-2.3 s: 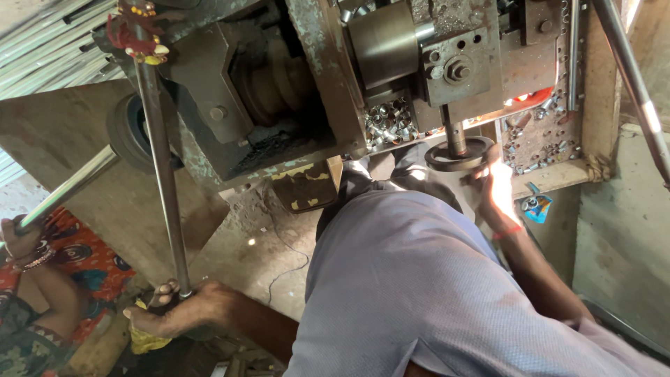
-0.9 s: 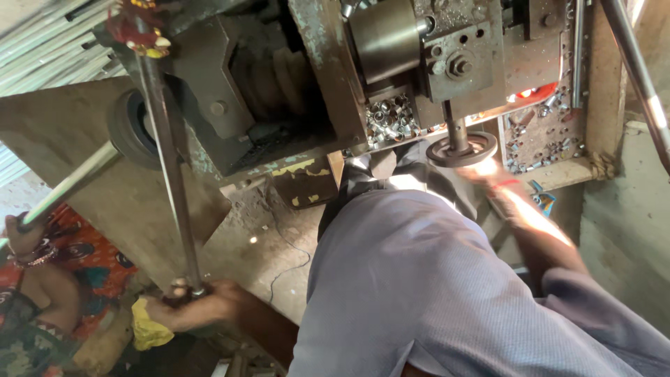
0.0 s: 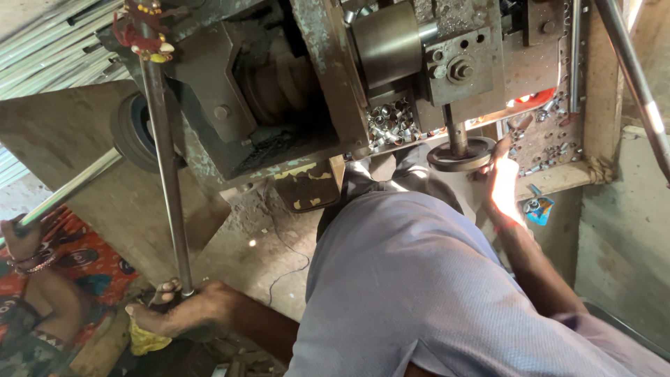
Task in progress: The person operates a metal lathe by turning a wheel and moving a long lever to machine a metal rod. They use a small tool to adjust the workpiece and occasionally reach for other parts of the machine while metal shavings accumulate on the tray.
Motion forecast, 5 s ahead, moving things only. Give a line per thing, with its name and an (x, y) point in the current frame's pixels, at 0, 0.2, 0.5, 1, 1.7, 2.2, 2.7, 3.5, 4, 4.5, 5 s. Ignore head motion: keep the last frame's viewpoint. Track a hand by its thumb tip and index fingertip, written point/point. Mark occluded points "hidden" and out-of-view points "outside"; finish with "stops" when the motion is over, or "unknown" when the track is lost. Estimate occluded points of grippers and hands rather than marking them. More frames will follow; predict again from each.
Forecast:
left hand: (135, 315)/(134, 298) (133, 313)/(142, 299) (134, 313)/(140, 300) (133, 313)/(139, 302) (133, 318)/(137, 301) (132, 314)/(142, 301) (132, 314)/(147, 304) (143, 317)/(140, 304) stops
right hand: (504, 139)/(478, 166) (513, 123)/(490, 154) (524, 126)/(495, 157) (465, 154)/(453, 146) (438, 177)/(440, 178) (475, 150)/(469, 170) (521, 125)/(491, 155) (437, 186)/(434, 184) (451, 172)/(444, 167) (506, 140)/(479, 164) (522, 125)/(494, 159)

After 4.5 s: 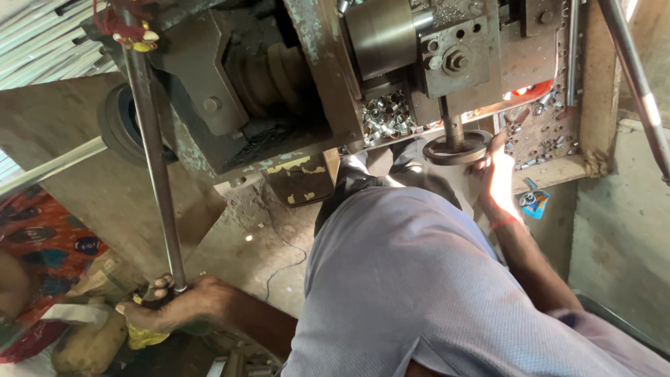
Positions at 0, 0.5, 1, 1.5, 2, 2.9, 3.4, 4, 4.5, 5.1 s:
left hand: (124, 311)/(132, 301) (125, 311)/(127, 300) (125, 312)/(129, 301) (138, 313)/(140, 297) (130, 311)/(124, 301) (129, 314)/(121, 299) (135, 313)/(126, 298) (176, 287)/(126, 309) (133, 316)/(123, 301) (135, 317)/(121, 302)
right hand: (502, 133)/(475, 158) (519, 119)/(490, 153) (464, 147)/(455, 144) (442, 150)/(434, 144) (439, 158)/(443, 151) (485, 134)/(471, 163) (451, 175)/(443, 174) (450, 165)/(438, 165) (503, 129)/(476, 152) (493, 130)/(476, 163)

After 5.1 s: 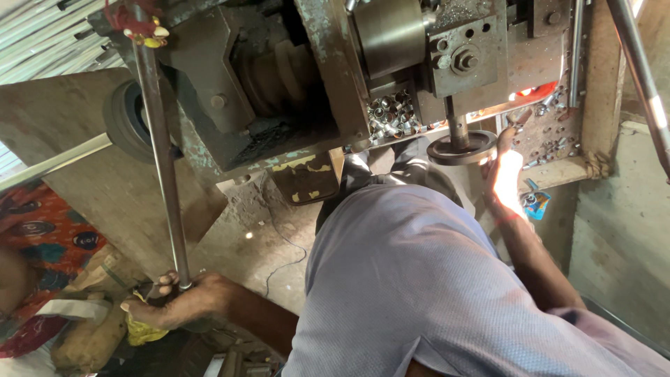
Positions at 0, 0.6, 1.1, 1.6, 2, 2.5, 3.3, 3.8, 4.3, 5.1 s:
left hand: (139, 312)/(124, 297) (145, 318)/(132, 306) (110, 320)/(128, 296) (115, 317)/(135, 295) (113, 317)/(133, 294) (120, 319)/(127, 293) (112, 321)/(124, 292) (115, 319)/(124, 295) (117, 321)/(127, 294) (131, 323)/(139, 291)
right hand: (500, 130)/(482, 162) (440, 176)/(432, 171) (458, 161)/(450, 154) (511, 129)/(485, 159) (521, 119)/(484, 152) (450, 147)/(445, 146) (460, 162)/(447, 162) (511, 127)/(482, 160) (522, 119)/(492, 148) (441, 155)/(433, 144)

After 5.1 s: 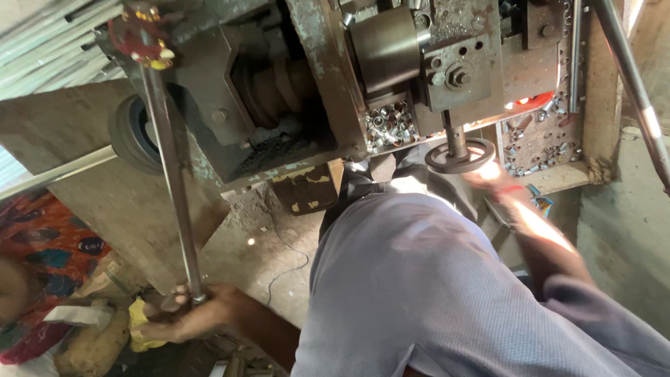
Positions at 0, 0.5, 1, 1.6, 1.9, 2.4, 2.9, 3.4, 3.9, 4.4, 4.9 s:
left hand: (134, 332)/(142, 301) (119, 332)/(132, 305) (119, 333)/(137, 307) (125, 330)/(135, 305) (121, 331)/(136, 307) (129, 332)/(135, 306) (121, 332)/(137, 306) (124, 334)/(138, 308) (128, 334)/(133, 309) (138, 334)/(146, 303) (125, 336)/(136, 307)
right hand: (438, 165)/(431, 153) (461, 154)/(454, 151) (519, 127)/(490, 160) (438, 165)/(438, 172) (473, 154)/(463, 159) (429, 171)/(424, 162) (441, 178)/(438, 166) (517, 127)/(487, 157) (442, 163)/(441, 167) (439, 165)/(435, 158) (465, 164)/(452, 153)

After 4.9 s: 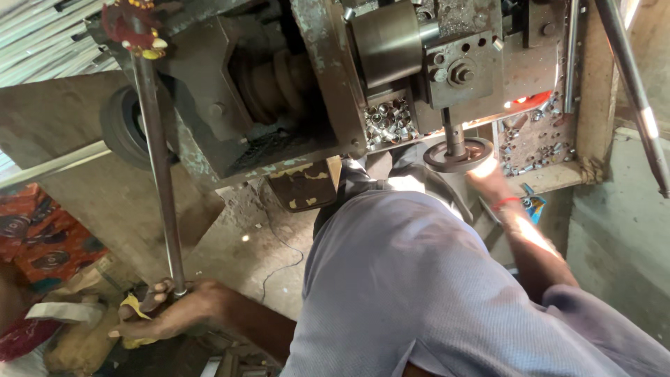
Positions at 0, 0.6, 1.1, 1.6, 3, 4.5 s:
left hand: (114, 333)/(126, 303) (114, 332)/(127, 303) (119, 333)/(125, 304) (128, 333)/(147, 306) (118, 333)/(129, 303) (117, 336)/(126, 305)
right hand: (461, 162)/(449, 151) (513, 124)/(485, 158) (436, 164)/(439, 168) (441, 162)/(431, 148) (524, 128)/(494, 155) (444, 175)/(444, 173)

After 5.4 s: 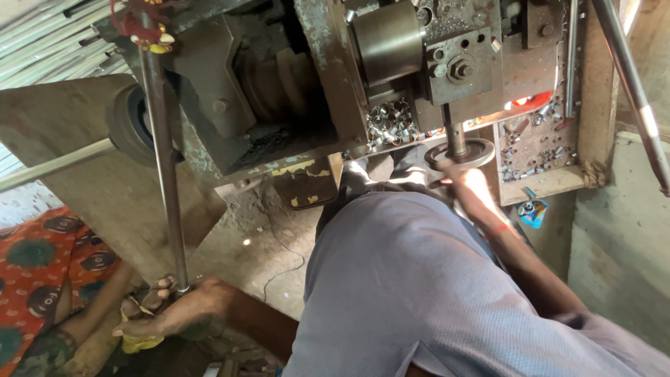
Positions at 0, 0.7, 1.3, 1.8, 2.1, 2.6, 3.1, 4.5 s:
left hand: (125, 330)/(122, 300) (136, 330)/(139, 297) (117, 331)/(125, 299) (131, 338)/(114, 317) (119, 330)/(122, 300) (120, 329)/(129, 295) (108, 330)/(117, 300) (112, 328)/(125, 299)
right hand: (441, 159)/(437, 171) (440, 155)/(435, 149) (442, 173)/(444, 176) (517, 128)/(487, 156) (452, 153)/(444, 168) (438, 180)/(430, 177) (458, 169)/(447, 177) (430, 157)/(434, 167)

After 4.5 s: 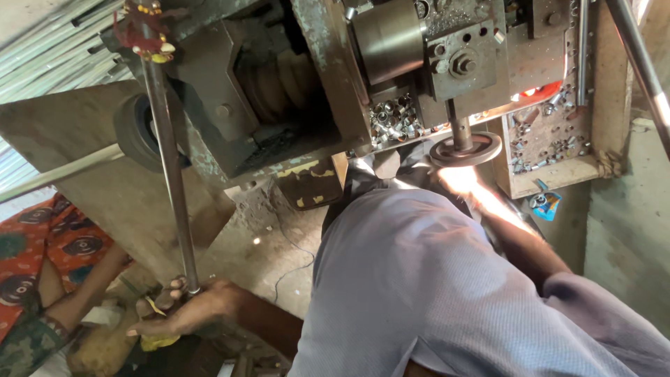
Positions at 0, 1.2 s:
right hand: (434, 154)/(439, 164) (451, 158)/(448, 172)

